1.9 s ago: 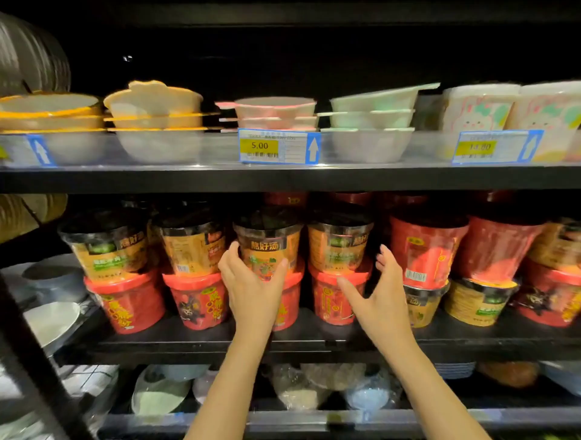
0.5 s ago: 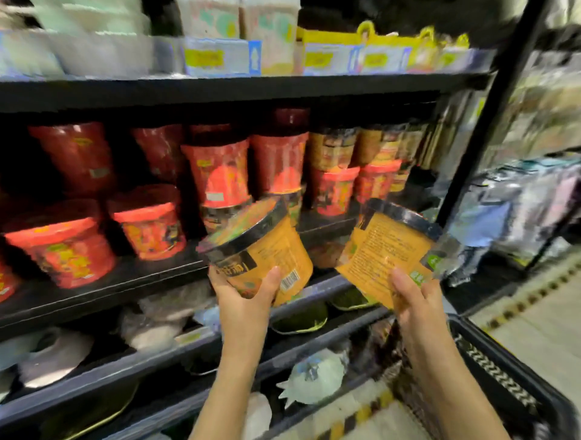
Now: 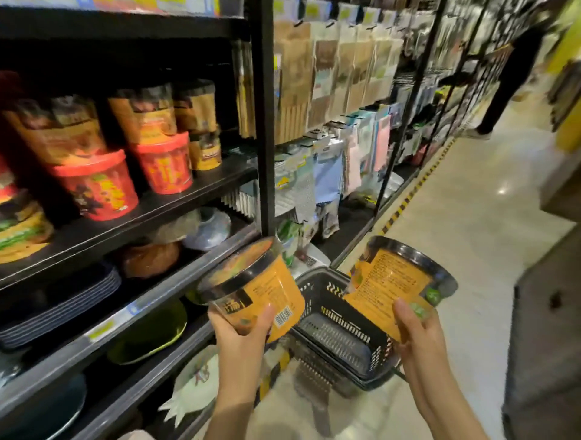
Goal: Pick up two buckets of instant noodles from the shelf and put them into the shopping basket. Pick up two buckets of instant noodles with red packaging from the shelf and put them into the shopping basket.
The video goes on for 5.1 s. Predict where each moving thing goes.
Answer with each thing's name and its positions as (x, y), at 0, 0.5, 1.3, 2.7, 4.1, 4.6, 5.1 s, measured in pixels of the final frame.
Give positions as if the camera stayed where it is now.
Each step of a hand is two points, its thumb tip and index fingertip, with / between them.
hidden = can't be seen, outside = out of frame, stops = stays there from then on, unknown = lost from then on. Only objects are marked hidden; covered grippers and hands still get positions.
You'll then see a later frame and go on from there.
yellow noodle bucket with black lid: (254, 293) (308, 258) (318, 309) (314, 320) (338, 232) hidden hidden
yellow noodle bucket with green label: (397, 287) (377, 270) (348, 322) (340, 339) (351, 243) hidden hidden
left hand: (273, 301)/(225, 282) (320, 260)/(292, 255) (325, 316)/(307, 306) (310, 320)/(309, 318) (337, 227)/(333, 219) unknown
right hand: (391, 310)/(392, 285) (369, 272)/(379, 275) (336, 317)/(353, 326) (342, 344)/(347, 344) (366, 237)/(375, 232) unknown

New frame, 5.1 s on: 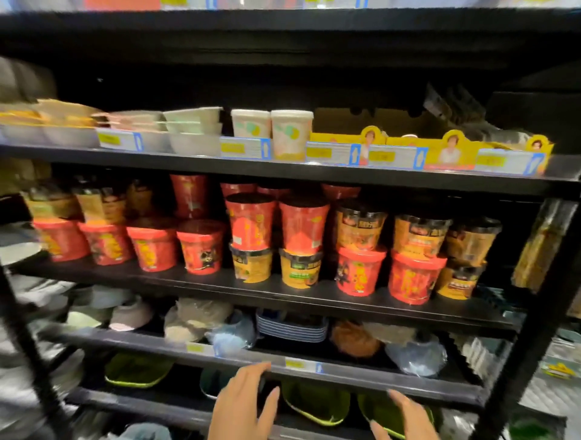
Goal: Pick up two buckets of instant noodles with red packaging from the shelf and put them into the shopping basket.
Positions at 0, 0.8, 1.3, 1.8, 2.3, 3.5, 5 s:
red noodle bucket: (251, 220) (256, 219) (230, 217) (86, 313) outside outside outside
red noodle bucket: (303, 225) (306, 225) (298, 213) (176, 271) (47, 394) outside outside

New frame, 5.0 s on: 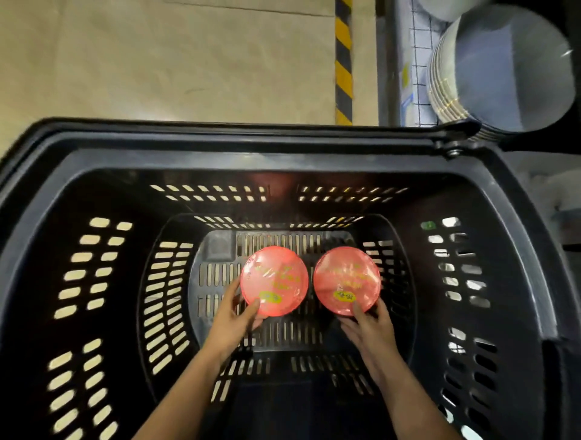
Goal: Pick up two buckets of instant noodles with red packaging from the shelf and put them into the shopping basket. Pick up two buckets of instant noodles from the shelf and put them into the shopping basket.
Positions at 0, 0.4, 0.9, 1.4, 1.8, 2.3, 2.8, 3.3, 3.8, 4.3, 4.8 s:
red noodle bucket: (274, 281) (281, 261) (283, 255) (287, 280) stops
red noodle bucket: (347, 280) (351, 258) (352, 256) (361, 272) (361, 272) (361, 272) hidden hidden hidden hidden hidden
left hand: (262, 301)/(247, 272) (272, 282)/(254, 256) (276, 287)/(256, 262) unknown
right hand: (347, 300)/(361, 285) (360, 283)/(372, 270) (353, 287)/(381, 278) unknown

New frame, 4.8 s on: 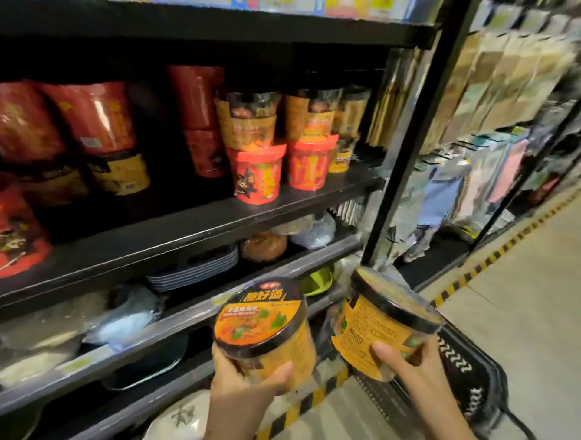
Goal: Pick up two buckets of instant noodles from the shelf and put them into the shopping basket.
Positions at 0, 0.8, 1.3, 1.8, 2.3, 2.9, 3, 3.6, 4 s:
yellow noodle bucket with black lid: (266, 334) (398, 297) (406, 303) (390, 330) (388, 332) (389, 338) (389, 337) (372, 359) (369, 359)
yellow noodle bucket with green label: (385, 324) (471, 360) (454, 348) (423, 367) (418, 368) (414, 371) (414, 372) (398, 395) (389, 395)
left hand: (302, 378)/(240, 317) (425, 313)/(382, 295) (419, 314)/(388, 295) (396, 343)/(378, 323) (395, 348)/(381, 325) (384, 336)/(382, 333) (384, 336)/(383, 333) (367, 353)/(364, 349) (362, 354)/(363, 349)
right hand: (359, 350)/(391, 308) (461, 346)/(494, 352) (442, 331)/(467, 347) (410, 357)/(434, 366) (403, 360)/(428, 368) (418, 372)/(420, 374) (419, 375)/(421, 377) (408, 398)/(411, 400) (398, 400)/(402, 400)

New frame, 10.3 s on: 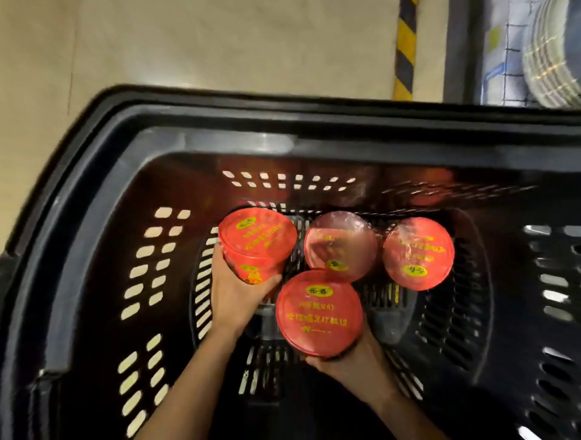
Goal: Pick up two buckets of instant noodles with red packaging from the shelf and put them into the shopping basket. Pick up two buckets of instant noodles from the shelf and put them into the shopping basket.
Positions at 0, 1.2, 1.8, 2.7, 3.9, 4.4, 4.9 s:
red noodle bucket: (319, 313) (307, 328) (274, 332) (265, 335) hidden hidden hidden
left hand: (286, 280)/(226, 234) (249, 237)/(234, 220) (244, 256)/(232, 232) (238, 287)/(229, 265) unknown
right hand: (300, 365)/(333, 302) (335, 324)/(333, 305) (302, 323)/(296, 303) (305, 337)/(318, 308) unknown

